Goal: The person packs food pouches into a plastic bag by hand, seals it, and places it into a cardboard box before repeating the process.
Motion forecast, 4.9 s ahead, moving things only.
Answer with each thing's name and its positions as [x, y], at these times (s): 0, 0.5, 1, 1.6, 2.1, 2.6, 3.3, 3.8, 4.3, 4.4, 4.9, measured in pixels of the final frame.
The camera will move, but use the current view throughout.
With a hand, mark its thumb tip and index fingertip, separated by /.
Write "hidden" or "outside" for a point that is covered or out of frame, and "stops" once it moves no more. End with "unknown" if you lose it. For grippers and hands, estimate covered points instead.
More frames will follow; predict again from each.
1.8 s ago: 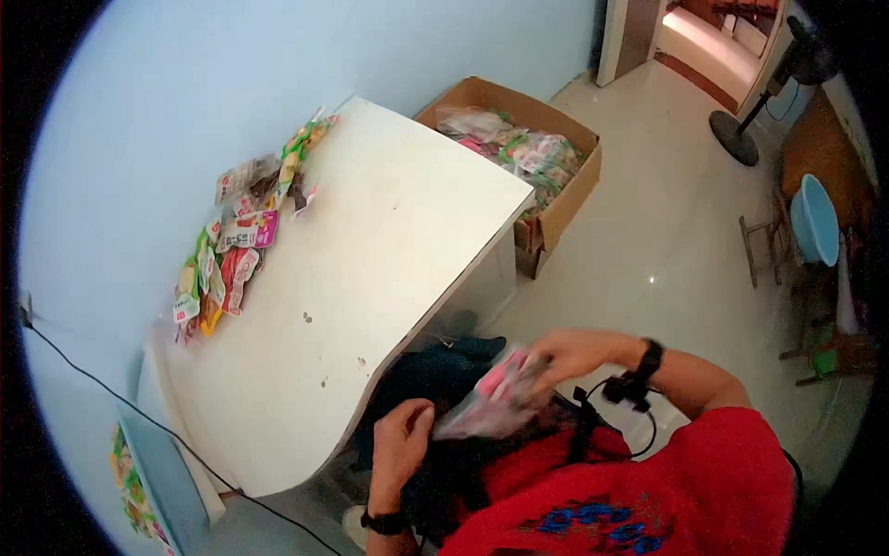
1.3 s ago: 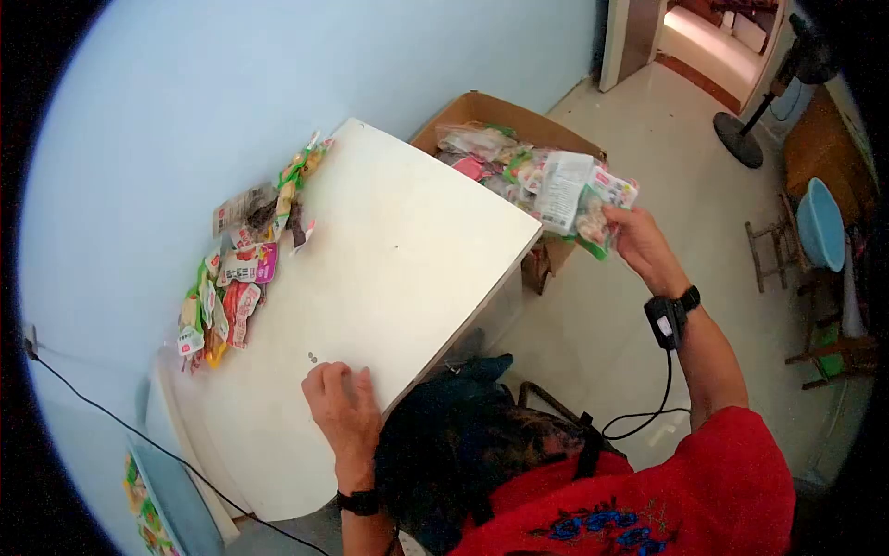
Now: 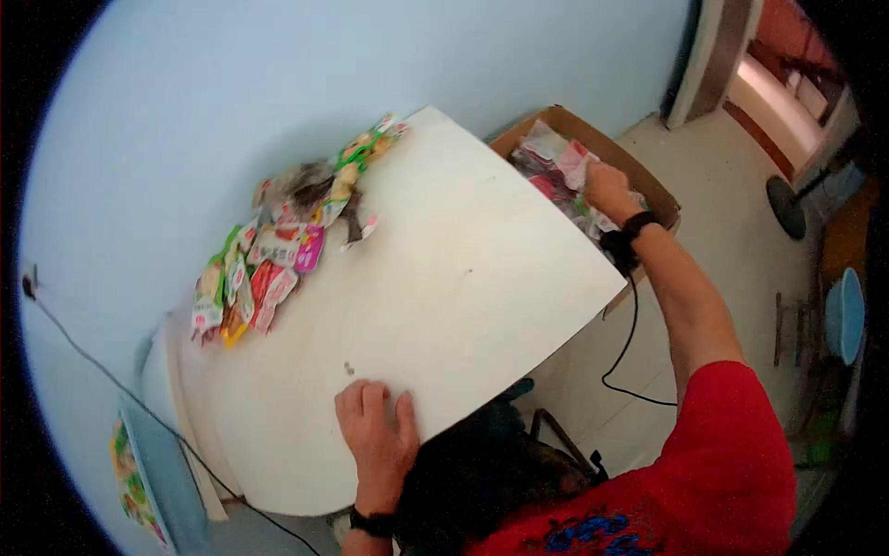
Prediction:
clear bag filled with snack pouches: [553, 156] [522, 215] hidden hidden hidden hidden hidden hidden hidden hidden hidden
clear zip bag with red seal line: hidden hidden [187, 352] [187, 352] [189, 361] [187, 369] [209, 396] [222, 328] [231, 334] [233, 333] [224, 316]
left hand: [401, 400]/[388, 396] [405, 404]/[384, 399] [225, 376]/[207, 372] [210, 362]/[211, 362] [208, 373]/[197, 377] [216, 392]/[222, 399] [196, 440]/[193, 422] [198, 359]/[207, 349] [195, 350]/[205, 342] [192, 348]/[204, 342] [215, 353]/[220, 343]
right hand: [591, 179]/[592, 176] [502, 174]/[499, 159] [270, 306]/[261, 313] [264, 330]/[258, 350] [266, 330]/[260, 346] [267, 329]/[260, 343] [254, 311]/[243, 328] [245, 311]/[243, 298] [270, 312]/[273, 314] [271, 310]/[273, 314] [270, 301]/[272, 303]

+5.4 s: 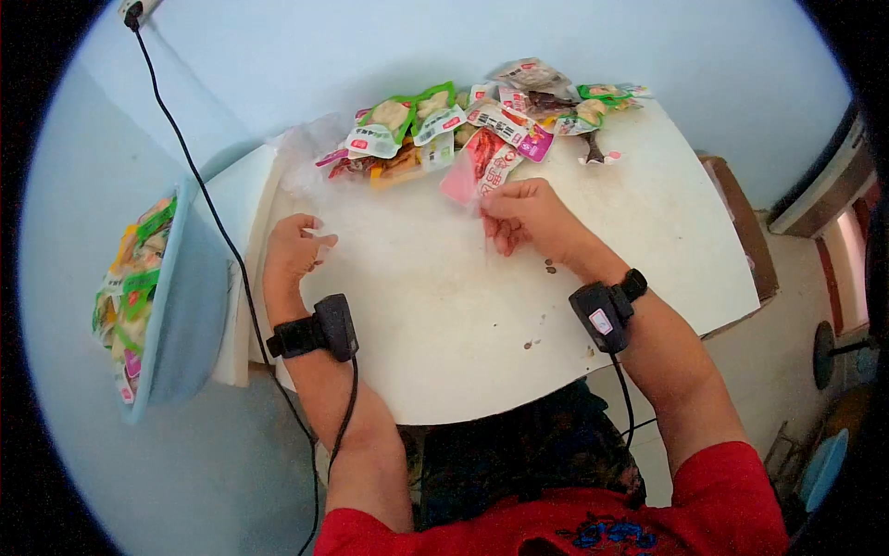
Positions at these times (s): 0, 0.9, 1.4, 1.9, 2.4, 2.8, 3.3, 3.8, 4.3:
clear zip bag with red seal line: [403, 222] [423, 202] [430, 199] [430, 198] [432, 198] [431, 194] [433, 192] [385, 215] [401, 210]
left hand: [333, 239]/[320, 228] [487, 234]/[475, 230] [476, 222]/[471, 241] [469, 213]/[467, 235] [471, 217]/[470, 237] [433, 191]/[431, 214] [458, 207]/[445, 231] [487, 218]/[469, 184] [472, 243]/[467, 214]
right hand: [484, 204]/[484, 220] [476, 208]/[480, 225] [478, 206]/[480, 222] [479, 204]/[477, 208] [479, 207]/[483, 218] [481, 217]/[488, 225] [477, 226]/[471, 198] [476, 242]/[450, 198] [479, 233]/[458, 200]

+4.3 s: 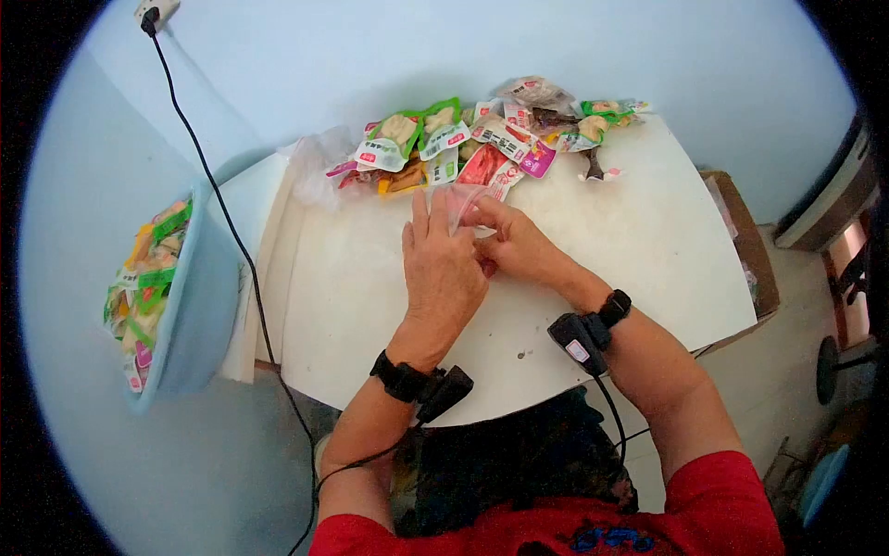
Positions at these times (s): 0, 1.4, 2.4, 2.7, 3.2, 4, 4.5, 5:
clear zip bag with red seal line: [403, 222] [352, 230] [357, 245] [351, 255] [351, 247] [356, 255] stops
green-edged pouch with white barcode label: [443, 126] [443, 126] [479, 196] [497, 223] [384, 225] [367, 255] [362, 265] [362, 265]
left hand: [469, 255]/[465, 227] [410, 233]/[406, 194] [418, 231]/[402, 194] [420, 225]/[398, 194] [435, 232]/[412, 193] [452, 221]/[424, 199] [450, 224]/[427, 206] [417, 217]/[411, 196]
right hand: [476, 246]/[457, 214] [479, 116]/[462, 100] [500, 195]/[497, 176] [518, 220]/[515, 197] [419, 215]/[410, 206] [402, 239]/[391, 236] [410, 268]/[401, 252] [475, 177]/[461, 166]

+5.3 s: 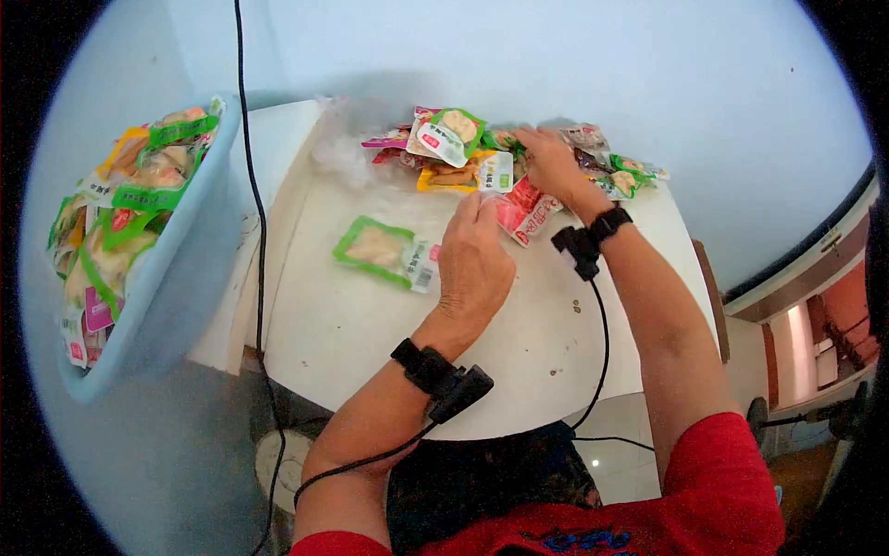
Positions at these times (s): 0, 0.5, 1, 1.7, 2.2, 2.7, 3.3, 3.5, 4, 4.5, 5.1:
clear zip bag with red seal line: [410, 246] [410, 247] [410, 249] [411, 253] [416, 251] [415, 246] [420, 239] [424, 236] [433, 232] [431, 238] [421, 242]
green pouch of pale round snacks: hidden [528, 195] [539, 206] [586, 221] [548, 282] [549, 264] [452, 227] [445, 220] [425, 210] [413, 208] [413, 208]
red and white snack pouch: [525, 210] [525, 210] [525, 210] [525, 210] [525, 210] [525, 210] [525, 210] [525, 210] [525, 210] [549, 255] [546, 267]
left hand: [485, 235]/[491, 196] [490, 234]/[494, 199] [493, 232]/[492, 204] [493, 238]/[496, 202] [504, 243]/[504, 210] [511, 242]/[516, 201] [519, 242]/[519, 201] [530, 234]/[521, 200] [538, 234]/[523, 205] [534, 232]/[522, 206] [497, 269]/[502, 246]
right hand: [525, 158]/[513, 133] [541, 185]/[531, 177] [561, 213]/[540, 196] [565, 183]/[553, 184] [558, 304]/[575, 279] [559, 253]/[550, 237] [499, 242]/[483, 217] [492, 251]/[476, 216] [462, 266]/[449, 244] [540, 248]/[545, 239] [551, 281]/[579, 256]

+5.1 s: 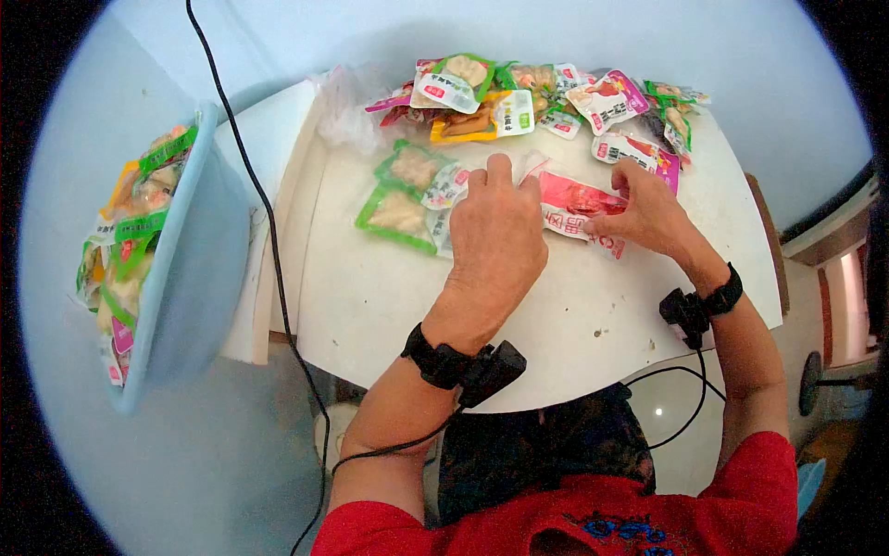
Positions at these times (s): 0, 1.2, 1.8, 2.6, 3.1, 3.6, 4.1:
red and white snack pouch: [579, 213] [559, 213] [427, 213] [427, 204] [411, 207] stops
left hand: [521, 221]/[523, 194] [539, 203]/[536, 162] [541, 202]/[540, 168] [540, 200]/[540, 162] [537, 204]/[534, 167] [528, 202]/[537, 161] [533, 200]/[544, 162]
right hand: [588, 229]/[619, 197] [572, 183]/[553, 177] [503, 209]/[486, 193] [490, 221]/[474, 205] [493, 214]/[476, 197] [572, 107]/[565, 122] [505, 105]/[512, 102]

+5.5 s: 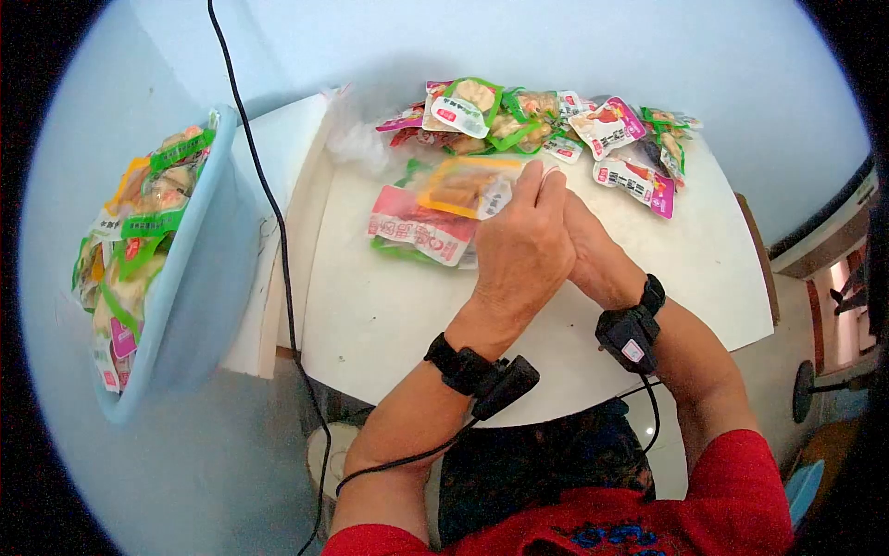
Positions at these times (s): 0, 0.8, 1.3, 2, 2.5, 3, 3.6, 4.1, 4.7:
clear zip bag with red seal line: [447, 211] [459, 213] [466, 207] [504, 216] [534, 234] [679, 413] [708, 431] [633, 548] [607, 485]
green-edged pouch with white barcode label: [406, 253] [406, 253] [406, 253] [406, 253] [470, 319] [561, 408] [571, 401] hidden hidden
red and white snack pouch: [422, 227] [422, 227] [422, 227] [422, 227] [453, 216] [550, 363] [567, 362] [562, 508] hidden
yellow-edged snack pouch: [469, 188] [446, 186] [447, 183] [447, 183] [531, 247] [638, 342] [651, 340] [631, 480] hidden
left hand: [549, 214]/[555, 172] [556, 218]/[567, 178] [551, 224]/[579, 192] [544, 304]/[538, 295] [475, 297]/[476, 290] [543, 413]/[547, 389] [604, 468]/[633, 436] outside [539, 495]/[542, 487]
right hand: [524, 192]/[500, 186] [516, 208]/[505, 212] [546, 186]/[551, 179] [569, 188]/[548, 184] [591, 190]/[587, 179] [792, 268]/[766, 265] [811, 311]/[798, 297] [721, 483]/[712, 480] [663, 464]/[659, 463]

